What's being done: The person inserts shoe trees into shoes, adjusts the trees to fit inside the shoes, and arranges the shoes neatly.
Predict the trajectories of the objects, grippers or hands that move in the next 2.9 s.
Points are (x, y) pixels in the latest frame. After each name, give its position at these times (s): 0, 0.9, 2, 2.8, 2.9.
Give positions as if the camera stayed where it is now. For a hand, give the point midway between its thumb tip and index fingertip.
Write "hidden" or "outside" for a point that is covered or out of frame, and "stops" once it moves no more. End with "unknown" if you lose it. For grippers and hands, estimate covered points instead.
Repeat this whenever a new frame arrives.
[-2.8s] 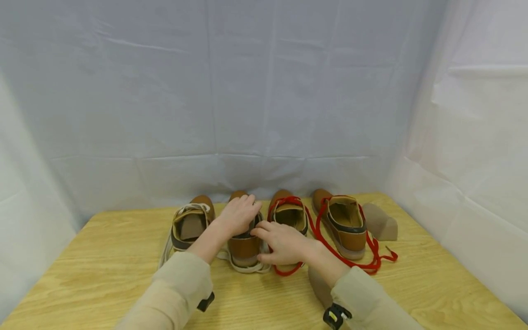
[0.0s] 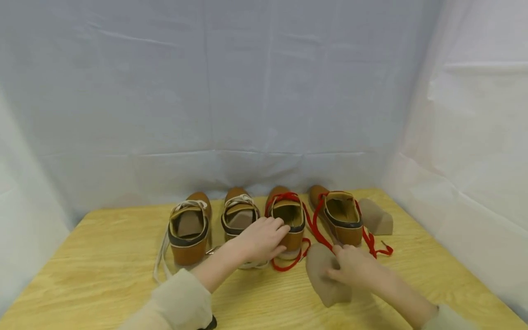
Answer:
brown cardboard shoe tree: (325, 273) (322, 273) (325, 263) (339, 239) (340, 235)
right hand: (320, 263) (322, 278) (325, 257) (341, 234) (341, 230)

